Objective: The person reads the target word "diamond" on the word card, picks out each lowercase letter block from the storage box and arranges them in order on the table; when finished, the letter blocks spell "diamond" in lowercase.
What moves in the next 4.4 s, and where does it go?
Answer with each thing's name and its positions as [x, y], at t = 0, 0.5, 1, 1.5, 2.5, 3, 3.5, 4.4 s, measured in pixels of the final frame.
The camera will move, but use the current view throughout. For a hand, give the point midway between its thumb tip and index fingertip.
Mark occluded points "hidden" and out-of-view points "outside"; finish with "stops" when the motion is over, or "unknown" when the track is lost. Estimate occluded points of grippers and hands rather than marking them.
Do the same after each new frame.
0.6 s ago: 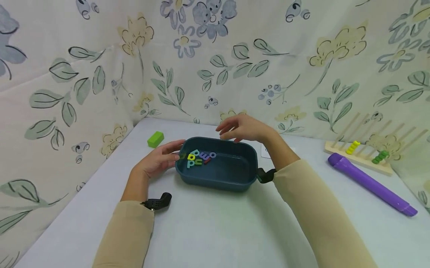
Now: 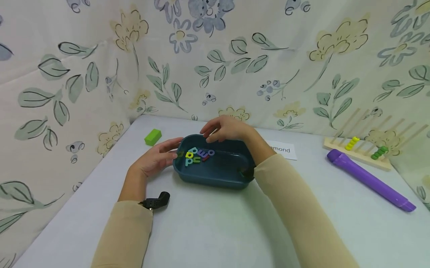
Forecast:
teal letter d block: [193, 150] [193, 150] [193, 150] [198, 156] [200, 153] [200, 149] [203, 140] [232, 135]
right hand: [203, 137] [196, 147] [194, 153] [198, 156] [199, 156] [198, 150] [201, 141] [229, 136]

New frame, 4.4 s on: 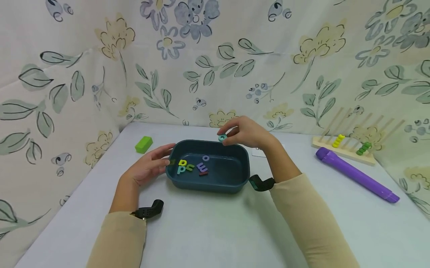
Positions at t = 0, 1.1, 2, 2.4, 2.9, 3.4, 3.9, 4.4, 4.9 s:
teal letter d block: [222, 138] [245, 142] [260, 149] [264, 153] [265, 159] [261, 164] [261, 168] [260, 173] [260, 174]
right hand: [220, 140] [242, 144] [257, 151] [261, 156] [263, 161] [260, 167] [259, 171] [258, 176] [259, 176]

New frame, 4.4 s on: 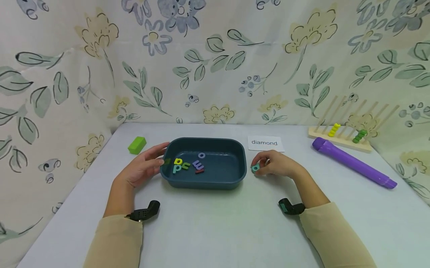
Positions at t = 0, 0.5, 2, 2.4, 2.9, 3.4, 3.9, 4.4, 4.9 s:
right hand: [254, 171] [255, 170] [256, 144] [249, 137] [233, 134] [217, 134] [205, 139] [198, 145] [196, 154]

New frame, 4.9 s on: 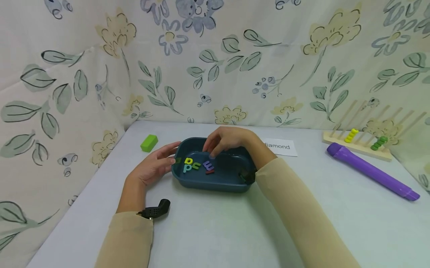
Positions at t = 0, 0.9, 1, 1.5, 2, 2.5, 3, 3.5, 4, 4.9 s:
red letter i block: [210, 173] [210, 173] [210, 173] [210, 173] [208, 172] [208, 173] [207, 166] [207, 158] [211, 147] [224, 142]
right hand: [207, 154] [209, 169] [210, 170] [210, 172] [210, 173] [210, 173] [209, 166] [208, 156] [210, 143] [220, 137]

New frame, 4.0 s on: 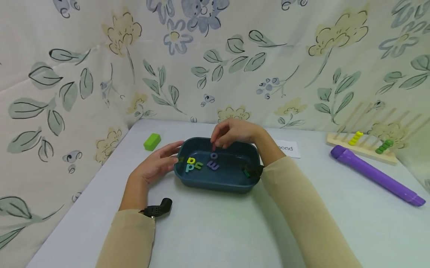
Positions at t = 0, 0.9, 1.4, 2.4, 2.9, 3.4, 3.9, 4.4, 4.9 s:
red letter i block: [214, 147] [227, 142] [231, 140] [245, 139] [255, 140] [266, 145] [277, 155] [285, 162] [285, 167]
right hand: [213, 144] [223, 138] [226, 135] [242, 133] [253, 141] [264, 146] [277, 155] [284, 162] [283, 168]

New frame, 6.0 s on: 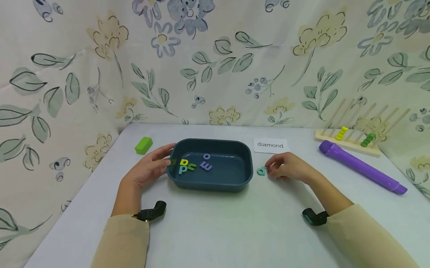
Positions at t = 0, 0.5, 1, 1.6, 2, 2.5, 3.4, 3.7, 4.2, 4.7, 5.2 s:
right hand: [268, 172] [267, 172] [267, 172] [268, 172] [271, 166] [266, 154] [238, 139] [225, 136] [210, 138] [202, 140] [194, 147]

